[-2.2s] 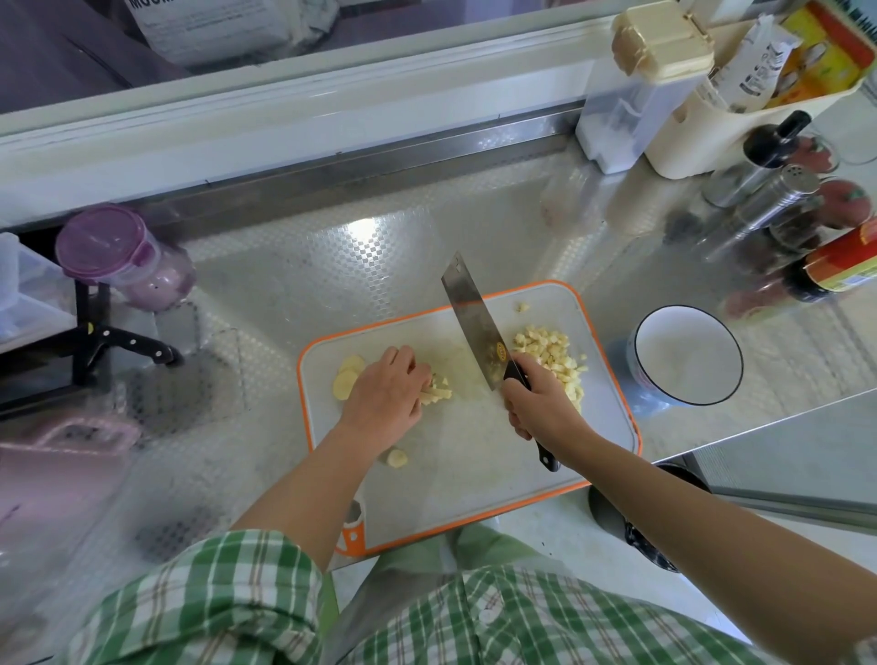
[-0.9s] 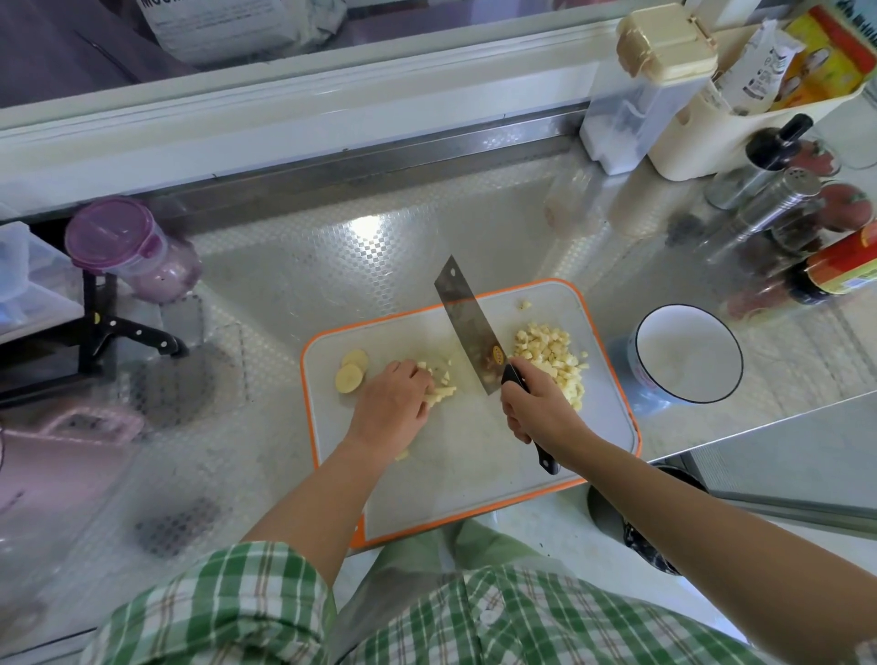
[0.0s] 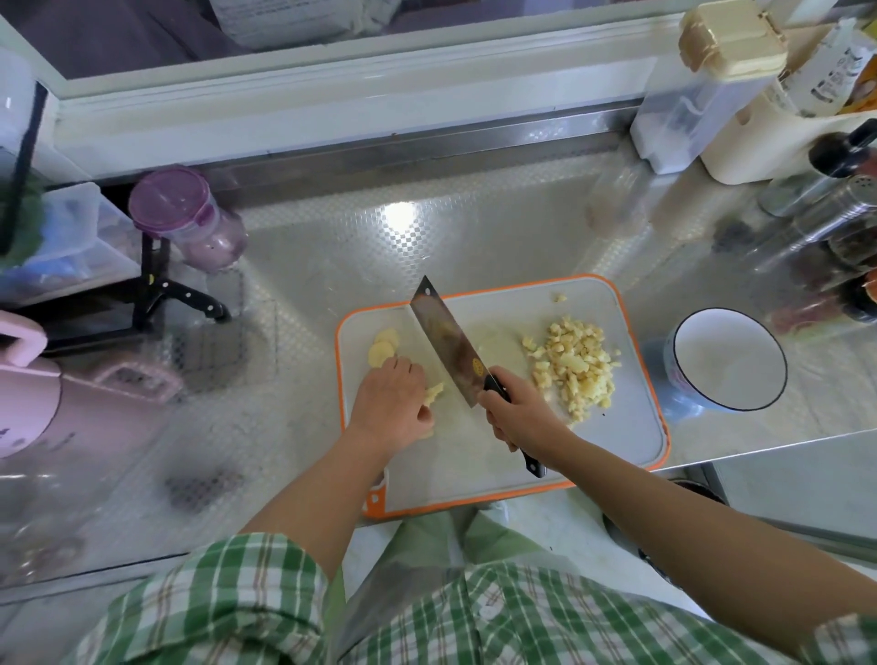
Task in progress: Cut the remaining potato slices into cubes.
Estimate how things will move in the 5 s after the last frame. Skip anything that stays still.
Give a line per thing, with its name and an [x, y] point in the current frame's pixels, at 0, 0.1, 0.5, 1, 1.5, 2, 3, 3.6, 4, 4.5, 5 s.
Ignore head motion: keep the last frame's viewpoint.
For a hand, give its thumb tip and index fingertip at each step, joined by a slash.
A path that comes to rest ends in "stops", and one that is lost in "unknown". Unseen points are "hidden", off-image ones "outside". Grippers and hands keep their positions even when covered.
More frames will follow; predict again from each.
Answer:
black-handled kitchen knife: [462, 362] [471, 360] [547, 355] [516, 364] [496, 373] [494, 364] [479, 379] [479, 369] [470, 381] [467, 383] [465, 374]
bunch of potato strips: [432, 394] [433, 394] [479, 385] [472, 387] [473, 389] [471, 388] [464, 390] [463, 391] [469, 384] [479, 378] [481, 374]
left hand: [410, 425]/[404, 402] [412, 425]/[406, 401] [466, 399]/[460, 380] [463, 400]/[460, 384] [467, 393]/[461, 387] [470, 397]/[459, 385] [459, 390]/[451, 388] [456, 395]/[448, 388] [453, 390]/[452, 389] [445, 389]/[442, 394] [449, 392]/[444, 394]
right hand: [485, 397]/[486, 402] [493, 397]/[495, 403] [556, 396]/[566, 405] [522, 392]/[540, 411] [514, 396]/[526, 408] [511, 395]/[519, 402] [496, 407]/[502, 411] [495, 403]/[497, 403] [488, 413]/[490, 413] [482, 413]/[487, 416] [480, 402]/[484, 402]

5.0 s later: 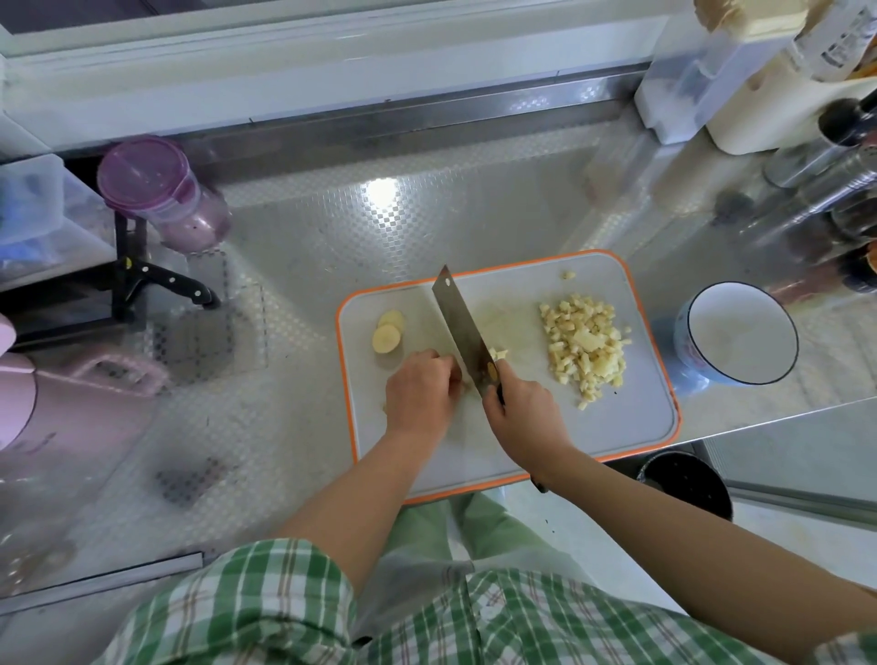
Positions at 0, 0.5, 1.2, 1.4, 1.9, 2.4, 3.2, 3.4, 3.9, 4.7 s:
black-handled kitchen knife: [477, 357] [474, 364] [483, 357] [475, 368] [552, 344] [545, 351] [571, 343] [531, 330] [515, 341] [492, 337]
bunch of potato strips: [496, 357] [495, 358] [501, 358] [501, 358] [573, 348] hidden hidden hidden hidden hidden
left hand: [459, 375]/[454, 377] [454, 372]/[453, 379] [440, 373]/[437, 370] [433, 369]/[430, 369] [453, 364]/[453, 358] [440, 377]/[441, 366] [463, 368]/[463, 362] [528, 313]/[533, 351] [491, 323]/[498, 340] [414, 391]/[419, 377]
right hand: [493, 385]/[496, 385] [491, 394]/[494, 396] [494, 385]/[498, 390] [488, 395]/[496, 401] [561, 368]/[566, 377] [556, 371]/[563, 380] [576, 367]/[585, 377] [549, 381]/[544, 348] [570, 351]/[552, 316] [501, 355]/[504, 366]

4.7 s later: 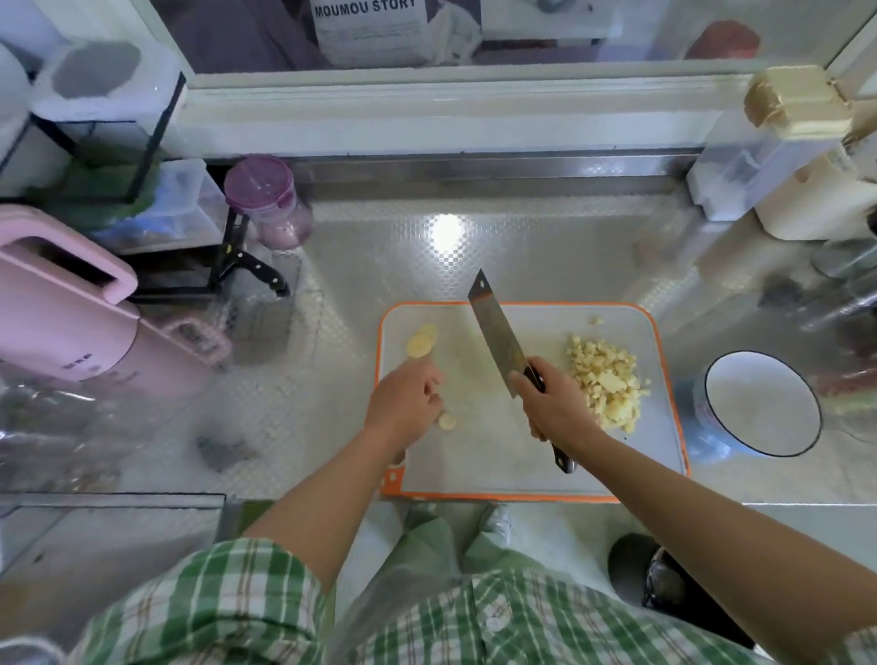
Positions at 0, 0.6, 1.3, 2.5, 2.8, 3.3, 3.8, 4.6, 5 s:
black-handled kitchen knife: [511, 357] [514, 359] [521, 349] [526, 389] [531, 386] [522, 381] [514, 380] [511, 377] [507, 375]
round potato slice: [419, 346] [420, 343] [452, 344] [493, 386] [503, 389] stops
left hand: [433, 393]/[440, 383] [408, 351]/[412, 323] [451, 348]/[455, 340] [500, 394]/[486, 374] [512, 397]/[494, 374] [498, 380]/[491, 381] [497, 386]/[495, 385] [494, 385]/[491, 392] [492, 385]/[493, 395]
right hand: [516, 374]/[518, 386] [528, 387]/[527, 395] [532, 376]/[532, 383] [542, 419]/[545, 426] [543, 409]/[560, 420] [541, 406]/[548, 414] [535, 405]/[536, 408] [530, 400]/[535, 409] [524, 398]/[527, 404]

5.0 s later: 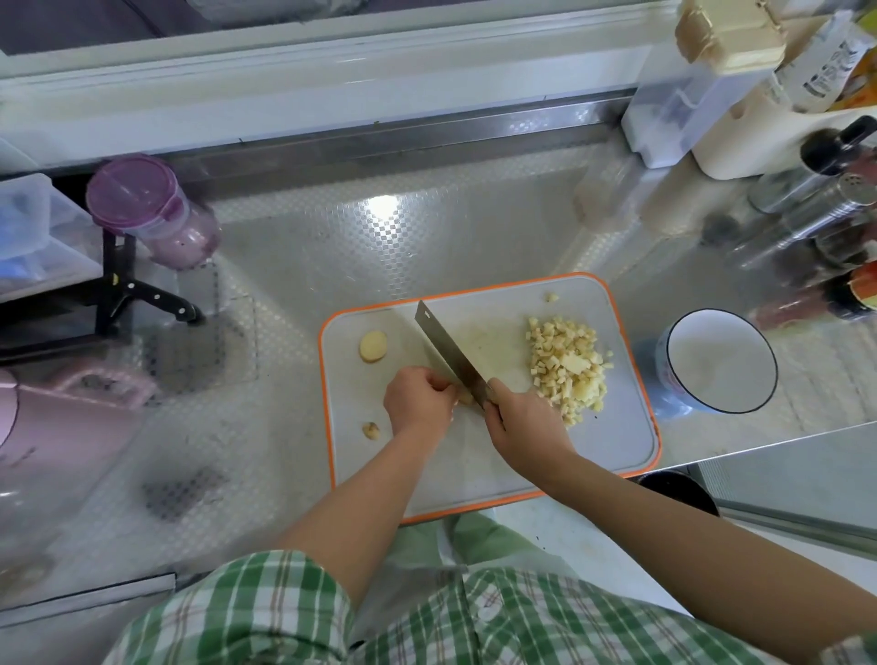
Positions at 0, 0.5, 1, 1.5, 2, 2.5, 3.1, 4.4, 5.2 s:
black-handled kitchen knife: [469, 376] [468, 379] [470, 366] [506, 370] [461, 373] [433, 384] [516, 347] [479, 371] [479, 364]
round potato slice: [463, 395] [461, 395] [461, 398] [461, 390] [477, 364] [471, 363] [464, 361] [456, 379] [457, 376]
left hand: [454, 388]/[457, 400] [452, 391]/[458, 402] [451, 387]/[456, 399] [449, 387]/[449, 380] [436, 355]/[454, 379] [394, 364]/[417, 389] [445, 372]/[465, 334] [455, 386]/[450, 376] [454, 389]/[446, 376]
right hand: [490, 399]/[494, 403] [491, 402]/[498, 411] [486, 388]/[495, 397] [521, 389]/[532, 404] [493, 412]/[478, 379] [445, 424]/[448, 359] [533, 391]/[516, 357] [498, 395]/[508, 405] [497, 392]/[506, 403]

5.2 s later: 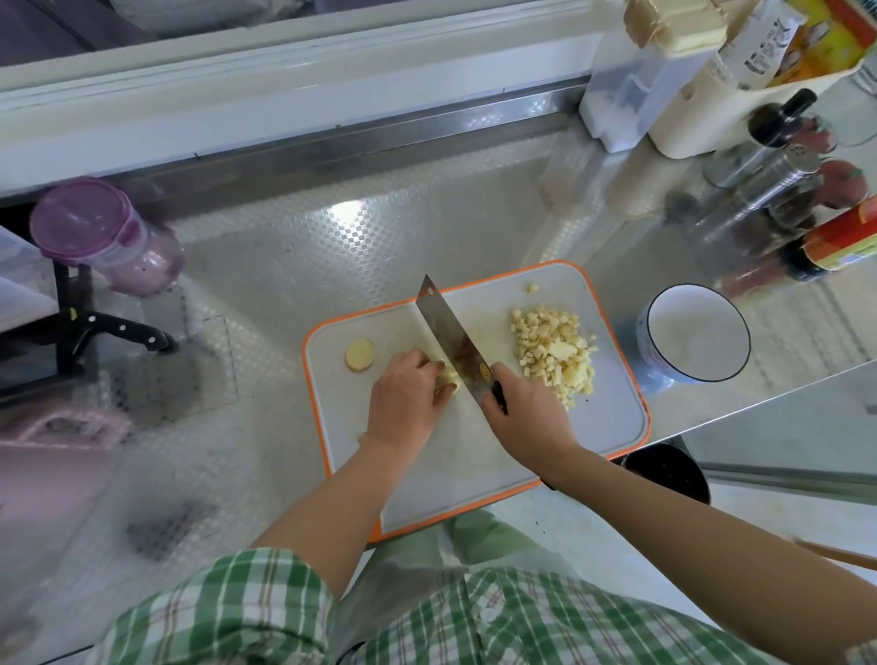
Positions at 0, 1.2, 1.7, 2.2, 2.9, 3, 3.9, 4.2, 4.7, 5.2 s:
black-handled kitchen knife: [470, 362] [466, 362] [463, 366] [463, 349] [447, 361] [449, 362] [442, 366] [454, 355] [444, 367] [452, 355]
round potato slice: [448, 376] [444, 374] [446, 376] [446, 374] [438, 380] [440, 382] [436, 387] stops
left hand: [446, 389]/[437, 377] [449, 379]/[437, 369] [449, 388]/[436, 383] [453, 386]/[436, 375] [442, 387]/[435, 383] [442, 386]/[436, 382] [433, 388]/[432, 388] [436, 390]/[428, 388] [429, 384]/[422, 387] [432, 384]/[426, 382]
right hand: [491, 388]/[501, 398] [485, 388]/[497, 399] [481, 391]/[490, 400] [482, 382]/[490, 390] [471, 396]/[476, 398] [471, 397]/[477, 398] [465, 401]/[470, 401] [466, 385]/[474, 392] [461, 399]/[465, 398] [464, 383]/[472, 389]

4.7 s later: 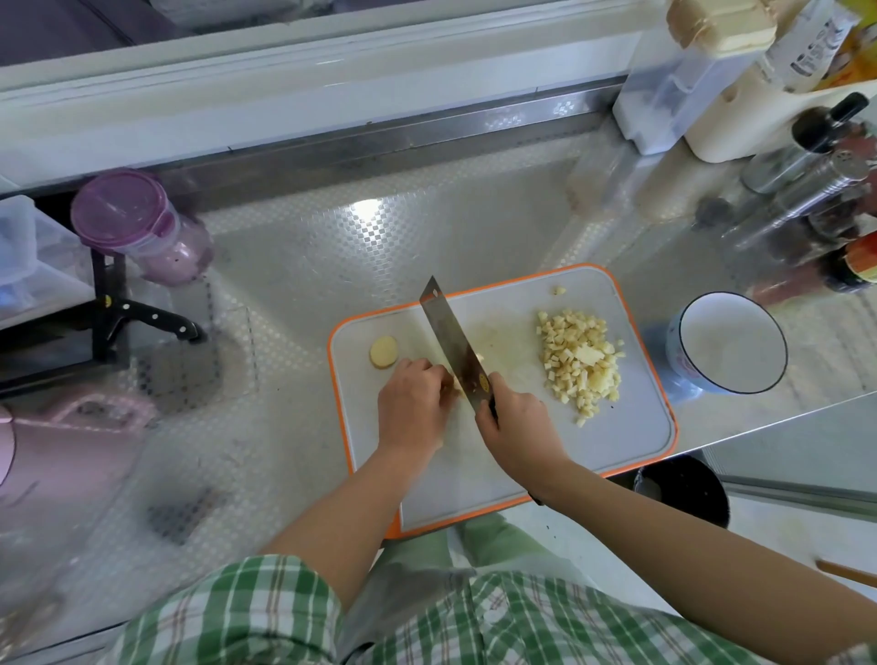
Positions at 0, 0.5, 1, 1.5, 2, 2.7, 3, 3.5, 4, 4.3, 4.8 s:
black-handled kitchen knife: [469, 367] [477, 356] [503, 367] [499, 360] [514, 378] [521, 389] [512, 367] [613, 327] [623, 329] [627, 329] [604, 337]
left hand: [452, 384]/[445, 386] [455, 384]/[449, 382] [427, 392]/[429, 380] [516, 347]/[511, 375] [507, 360]/[511, 374] [515, 365]/[508, 384] [504, 352]/[508, 376] [598, 367]/[599, 337] [625, 358]/[611, 320] [611, 365]/[595, 323] [543, 374]/[528, 365]
right hand: [484, 400]/[489, 399] [488, 385]/[497, 391] [514, 393]/[520, 404] [523, 412]/[521, 380] [570, 387]/[541, 348] [560, 365]/[543, 336] [527, 443]/[508, 368] [619, 358]/[635, 370] [627, 365]/[640, 370] [631, 365]/[648, 375] [609, 373]/[618, 376]

